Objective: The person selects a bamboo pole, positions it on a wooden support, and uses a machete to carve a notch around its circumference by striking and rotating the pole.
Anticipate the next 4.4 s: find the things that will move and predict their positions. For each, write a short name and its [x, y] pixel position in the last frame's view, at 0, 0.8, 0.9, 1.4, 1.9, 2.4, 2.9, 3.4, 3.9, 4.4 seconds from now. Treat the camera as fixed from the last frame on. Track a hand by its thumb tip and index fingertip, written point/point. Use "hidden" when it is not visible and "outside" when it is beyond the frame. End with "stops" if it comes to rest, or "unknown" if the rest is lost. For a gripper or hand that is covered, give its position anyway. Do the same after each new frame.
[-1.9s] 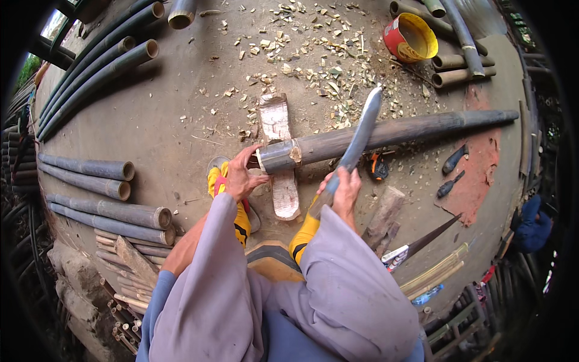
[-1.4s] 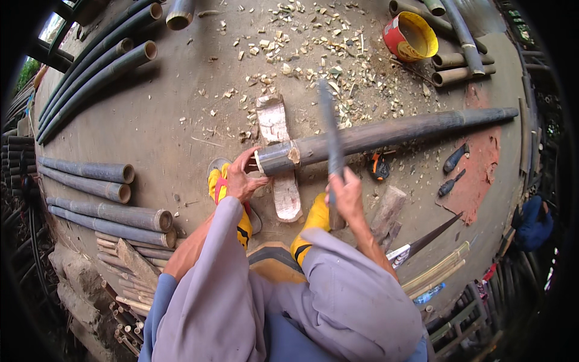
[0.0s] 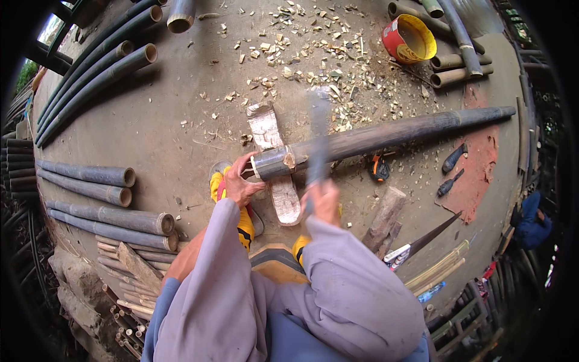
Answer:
machete: [318, 149] [336, 149] [290, 155] [317, 153] [338, 147] [316, 147] [283, 155] [287, 152] [282, 156] [312, 166]
right hand: [321, 177]/[319, 181] [314, 179]/[311, 184] [301, 189]/[300, 193] [307, 184]/[304, 189] [311, 179]/[310, 183] [306, 183]/[307, 187] [293, 191]/[293, 193] [294, 195]/[292, 196] [295, 191]/[295, 194] [346, 227]/[340, 188]

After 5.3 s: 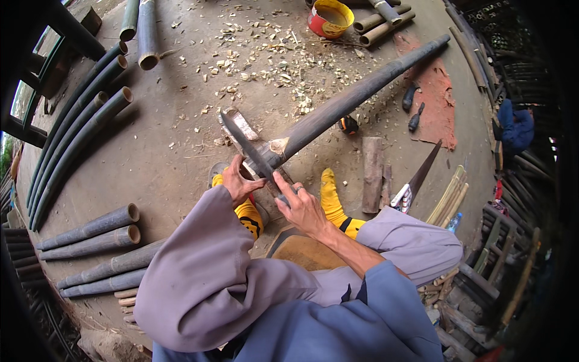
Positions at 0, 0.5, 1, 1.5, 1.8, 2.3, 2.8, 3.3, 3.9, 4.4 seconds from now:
long dark bamboo pole: [346, 102] [329, 100] [332, 98] [337, 94] [328, 101] [326, 100] stops
machete: [252, 153] [232, 157] [232, 164] [236, 151] [235, 161] [235, 154] [253, 142] [277, 121] [238, 164] [247, 147]
left hand: [263, 181]/[245, 163] [241, 177]/[228, 160] [243, 179]/[233, 165] [247, 178]/[234, 160] stops
right hand: [277, 202]/[277, 173] [255, 196]/[256, 168] [261, 192]/[260, 163] [260, 183]/[268, 154] [266, 182]/[271, 152] [266, 182]/[273, 152] [265, 182]/[270, 152] [270, 179]/[275, 150] [268, 187]/[268, 158] [269, 185]/[269, 157]

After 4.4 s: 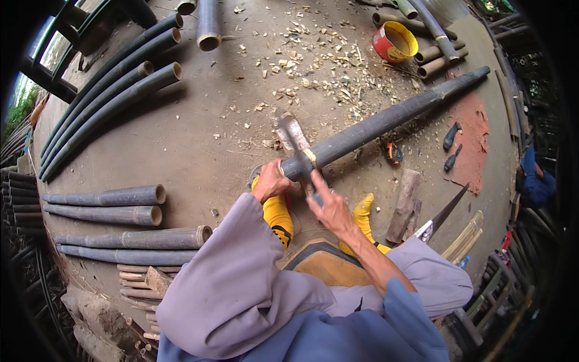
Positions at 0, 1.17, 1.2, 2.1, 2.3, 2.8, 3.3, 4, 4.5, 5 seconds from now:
long dark bamboo pole: [382, 123] [384, 119] [386, 120] [387, 118] [389, 117] [387, 116] [386, 114] [346, 138] [339, 132] [336, 138]
machete: [299, 156] [292, 161] [315, 146] [336, 136] [336, 136] [316, 145] [296, 167] [389, 111] [425, 116] [362, 131]
left hand: [294, 186]/[284, 166] [296, 183]/[286, 166] [297, 183]/[287, 168] [299, 184]/[289, 166] [297, 184]/[288, 169] [299, 179]/[291, 164] [302, 184]/[288, 167] [233, 222]/[219, 198] [230, 205]/[226, 178] [227, 196]/[225, 174]
right hand: [313, 198]/[320, 171] [319, 197]/[323, 171] [326, 187]/[335, 162] [324, 184]/[337, 157] [331, 181]/[343, 157] [327, 185]/[336, 162] [325, 194]/[332, 166] [383, 151]/[398, 139] [433, 156]/[441, 149] [365, 158]/[363, 162]

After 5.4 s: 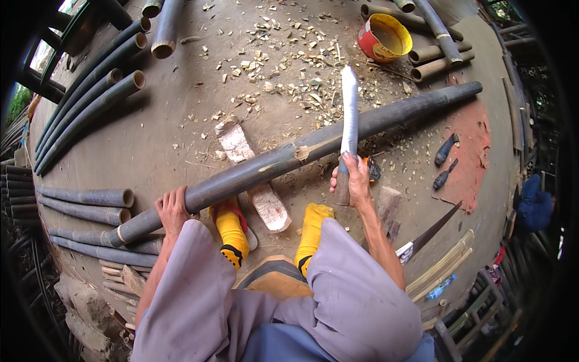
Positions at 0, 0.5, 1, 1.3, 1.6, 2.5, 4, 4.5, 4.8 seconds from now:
long dark bamboo pole: [301, 150] [301, 154] [299, 155] [297, 154] [298, 154] [295, 157] [324, 144] stops
machete: [349, 127] [305, 143] [344, 131] [306, 136] [330, 131] [296, 142] [320, 126] [306, 122] [310, 125]
left hand: [192, 207]/[186, 186] [194, 211]/[189, 189] [192, 210]/[188, 189] [191, 210]/[187, 189] [189, 210]/[186, 191] [188, 212]/[183, 191] [217, 202]/[213, 179] stops
right hand: [343, 158]/[339, 162] [316, 175]/[320, 178] [319, 169]/[317, 172] [304, 175]/[307, 178] [310, 175]/[310, 176] [303, 177]/[306, 178] [321, 175]/[338, 159] [319, 172]/[334, 159] [320, 174]/[334, 164]

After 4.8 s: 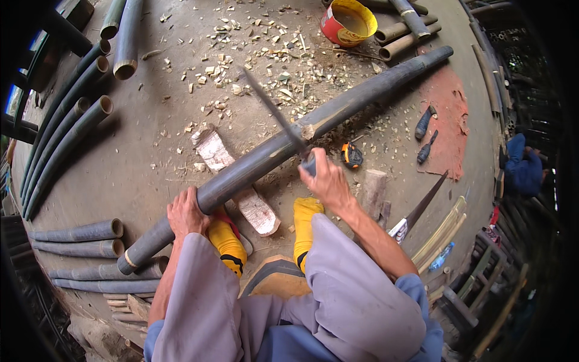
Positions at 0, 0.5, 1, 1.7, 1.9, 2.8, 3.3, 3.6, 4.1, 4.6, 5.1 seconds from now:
long dark bamboo pole: [297, 136] [296, 135] [300, 134] [293, 137] [288, 138] [286, 136] [285, 137] [285, 137] [285, 136] [288, 135] [288, 132]
machete: [282, 121] [269, 125] [310, 105] [317, 104] [261, 151] [293, 115] [267, 141] [283, 124] [262, 144] [257, 148] [278, 123]
left hand: [207, 215]/[195, 192] [207, 216]/[195, 193] [208, 216]/[196, 193] [198, 225]/[186, 202] [198, 220]/[185, 197] [199, 220]/[189, 196] [198, 221]/[188, 196] [198, 218]/[188, 196] [200, 222]/[190, 195] stops
right hand: [301, 169]/[313, 156] [299, 173]/[313, 160] [312, 166]/[327, 153] [310, 156]/[322, 154] [298, 173]/[308, 170] [303, 160]/[317, 158] [296, 172]/[308, 167] [301, 167]/[314, 162] [298, 165]/[312, 161] [295, 173]/[310, 166] [294, 173]/[308, 166]

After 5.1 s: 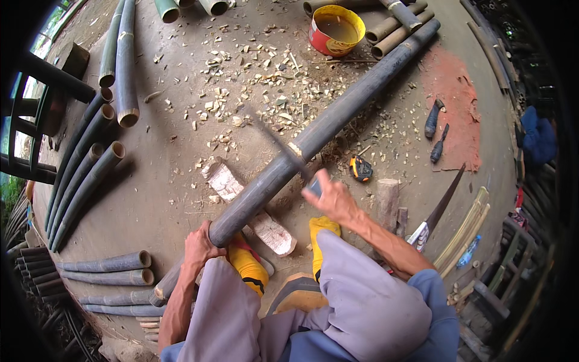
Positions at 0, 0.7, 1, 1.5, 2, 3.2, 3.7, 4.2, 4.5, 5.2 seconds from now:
long dark bamboo pole: [296, 153] [297, 152] [299, 152] [297, 152] [294, 150] [299, 155] [264, 178] [263, 188] [245, 205] [246, 205]
machete: [282, 148] [301, 115] [324, 107] [288, 137] [266, 163] [336, 102] [350, 123] [328, 135] [308, 148] [326, 142]
left hand: [223, 252]/[211, 228] [226, 246]/[212, 223] [225, 249]/[212, 227] [222, 248]/[210, 225] [221, 251]/[212, 225] [238, 237]/[224, 211] [155, 303]/[139, 285] [218, 253]/[208, 225] [194, 270]/[184, 249] [194, 271]/[183, 251]
right hand: [304, 196]/[318, 186] [314, 168]/[326, 162] [314, 165]/[326, 163] [311, 173]/[324, 169] [302, 185]/[316, 176] [332, 154]/[344, 151] [341, 182]/[357, 171] [328, 185]/[336, 178] [315, 181]/[318, 183] [300, 191]/[305, 187]

